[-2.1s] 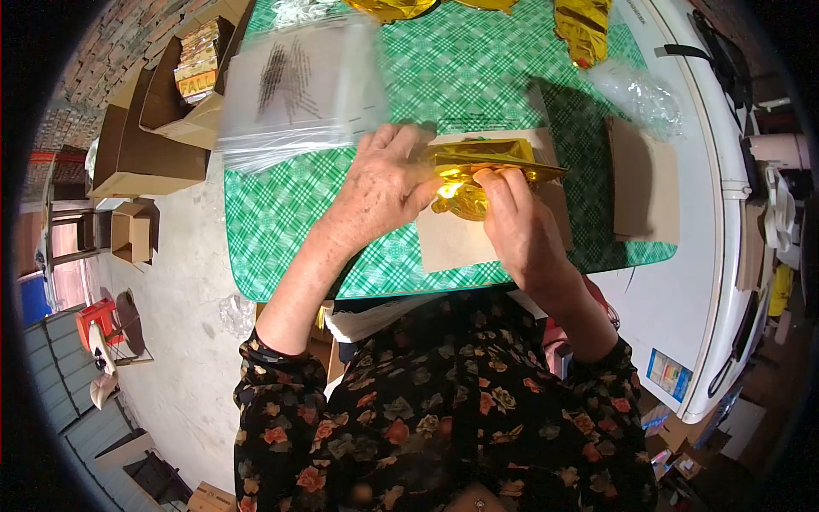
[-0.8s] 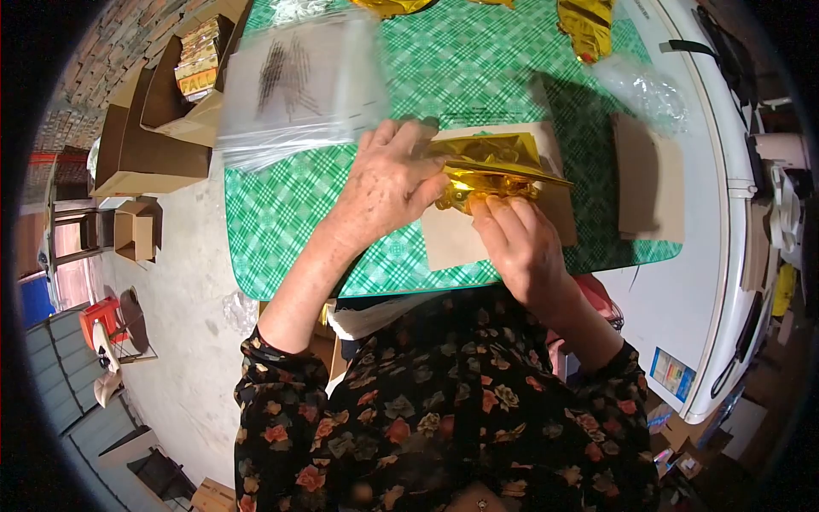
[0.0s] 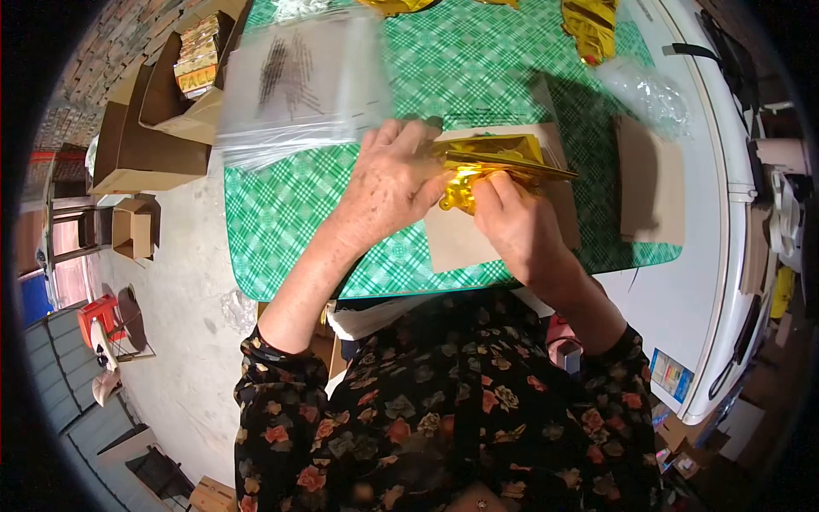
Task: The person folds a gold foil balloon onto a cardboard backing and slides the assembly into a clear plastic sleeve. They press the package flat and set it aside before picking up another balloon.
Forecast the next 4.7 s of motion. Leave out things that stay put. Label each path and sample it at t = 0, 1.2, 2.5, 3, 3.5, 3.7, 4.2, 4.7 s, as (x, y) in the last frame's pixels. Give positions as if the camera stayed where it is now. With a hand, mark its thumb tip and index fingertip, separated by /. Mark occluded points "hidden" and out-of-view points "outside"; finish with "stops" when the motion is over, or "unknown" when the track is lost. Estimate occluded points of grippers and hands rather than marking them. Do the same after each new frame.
left hand: (446, 182)/(439, 171) (443, 181)/(441, 166) (442, 181)/(442, 162) (439, 182)/(442, 160) (442, 182)/(440, 163) (440, 181)/(439, 163) (440, 183)/(447, 160) (424, 187)/(457, 156)
right hand: (484, 209)/(484, 200) (479, 214)/(481, 205) (468, 216)/(450, 190) (471, 218)/(457, 191) (470, 215)/(456, 188) (470, 216)/(451, 185) (473, 219)/(458, 189) (473, 218)/(458, 185)

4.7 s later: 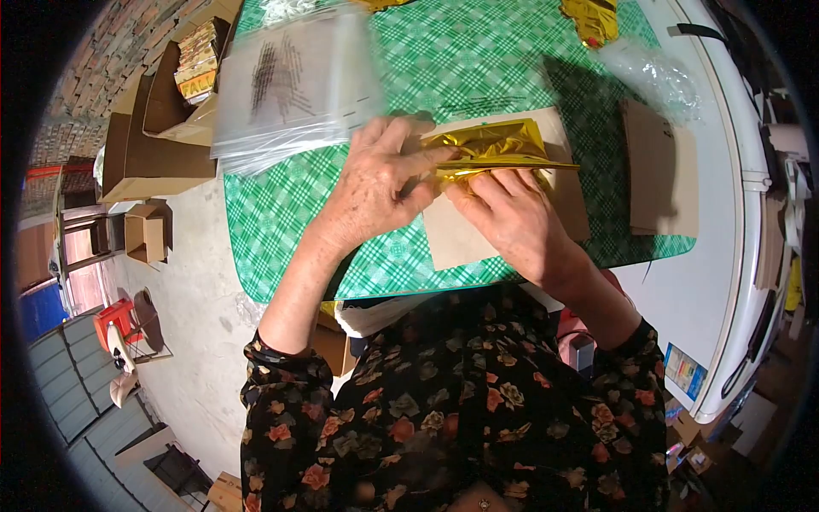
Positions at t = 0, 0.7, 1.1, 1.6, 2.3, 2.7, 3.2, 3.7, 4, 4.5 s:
left hand: (420, 184)/(453, 150) (420, 187)/(452, 149) (422, 185)/(454, 147) (393, 172)/(419, 125) (407, 179)/(414, 150) (420, 200)/(415, 156) (430, 219)/(421, 180) (432, 220)/(433, 189) (444, 215)/(426, 175) (449, 218)/(421, 168)

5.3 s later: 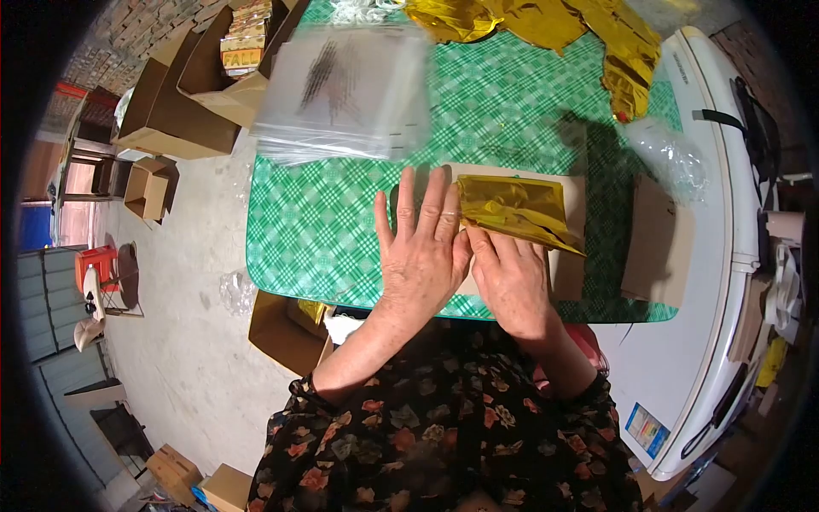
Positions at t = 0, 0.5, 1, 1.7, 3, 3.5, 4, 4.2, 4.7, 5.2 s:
left hand: (456, 235)/(450, 184) (457, 233)/(452, 185) (455, 233)/(454, 184) (454, 233)/(461, 188) (460, 236)/(468, 193) (459, 238)/(465, 186) (465, 237)/(463, 181) (462, 233)/(467, 187) stops
right hand: (476, 253)/(470, 222) (479, 286)/(470, 255) (498, 288)/(501, 229) (487, 270)/(482, 207) (480, 269)/(478, 211) (479, 277)/(479, 209) (476, 272)/(482, 207) (472, 273)/(484, 208) (497, 217)/(486, 182) (490, 214)/(477, 179)

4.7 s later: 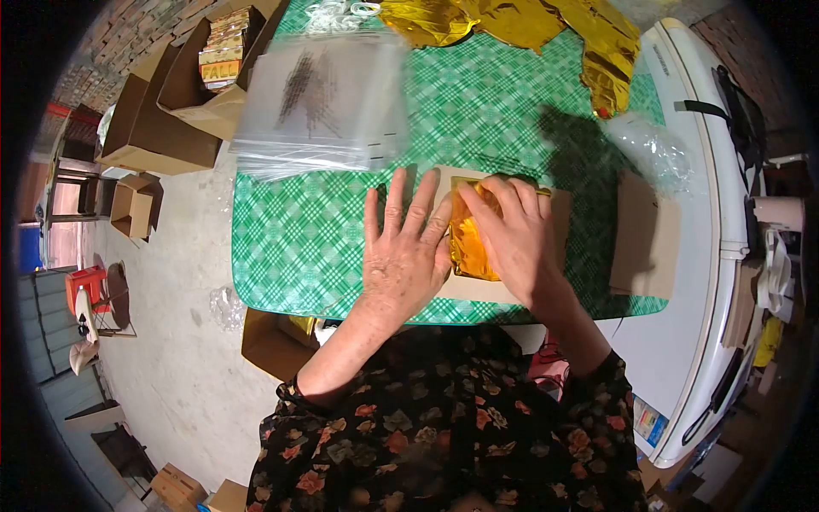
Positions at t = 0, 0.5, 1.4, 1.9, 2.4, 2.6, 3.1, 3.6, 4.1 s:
left hand: (436, 240)/(450, 195) (441, 240)/(452, 193) (443, 290)/(455, 261) (455, 297)/(451, 272) (463, 257)/(466, 235) (447, 261)/(458, 241) (449, 257)/(460, 238) (451, 245)/(460, 219) (446, 222)/(464, 188)
right hand: (481, 222)/(468, 188) (473, 219)/(458, 185) (468, 227)/(460, 183) (469, 223)/(461, 184) (470, 222)/(460, 184) (468, 222)/(460, 183) (477, 246)/(468, 209) (473, 249)/(466, 215) (470, 252)/(466, 215)

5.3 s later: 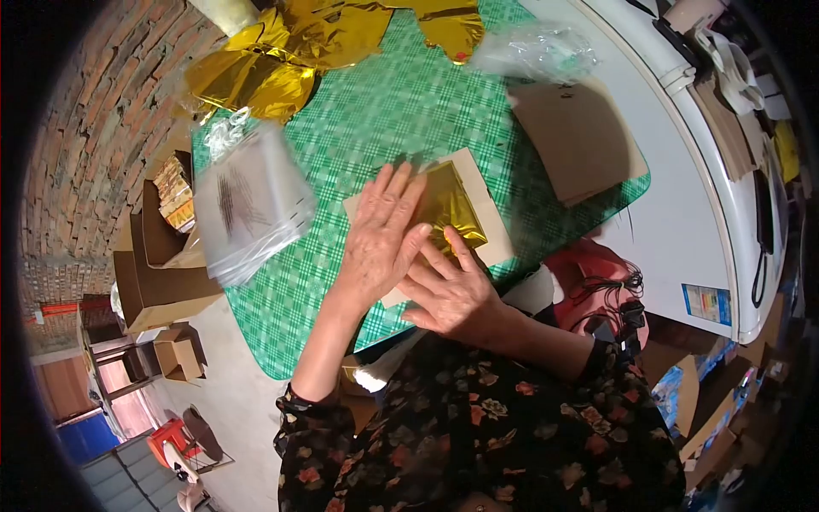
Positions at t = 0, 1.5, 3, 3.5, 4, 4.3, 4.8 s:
left hand: (425, 226)/(417, 178) (445, 241)/(428, 184) (440, 234)/(418, 179) stops
right hand: (408, 315)/(400, 276) (484, 199)/(491, 190) (439, 158)/(450, 150) (556, 53)/(555, 53) (569, 67)/(567, 64) (566, 178)/(555, 152) (501, 231)/(500, 219)

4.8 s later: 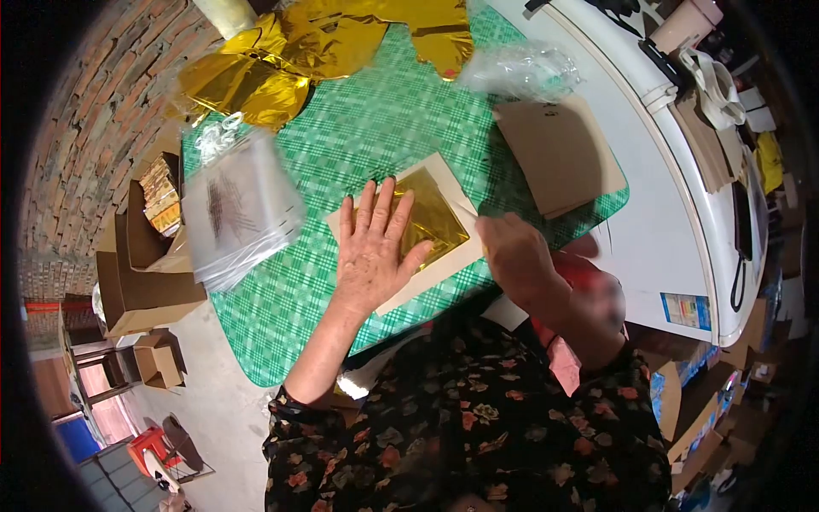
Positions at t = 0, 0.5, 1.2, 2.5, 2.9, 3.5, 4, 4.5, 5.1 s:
gold foil balloon: (422, 223) (421, 222) (420, 223) hidden (429, 282) (433, 300) (434, 300) (431, 302) (428, 312)
brown cardboard backing: (412, 232) (412, 232) (412, 232) (416, 234) (423, 288) (427, 307) (425, 310) (425, 311) (426, 322)
clear plastic sleeve with printed warning: (379, 173) (379, 173) (379, 173) (380, 178) (393, 228) (401, 246) (400, 249) (399, 252) (392, 262)
thin clear plastic straw: (468, 211) (453, 204) hidden hidden hidden hidden hidden hidden hidden
right hand: (485, 243)/(484, 231) (467, 226)/(465, 222) (465, 222)/(462, 209) (477, 202)/(474, 195) (475, 255)/(479, 261) (474, 296)/(488, 306) outside (499, 311)/(498, 295) (480, 306)/(481, 322)

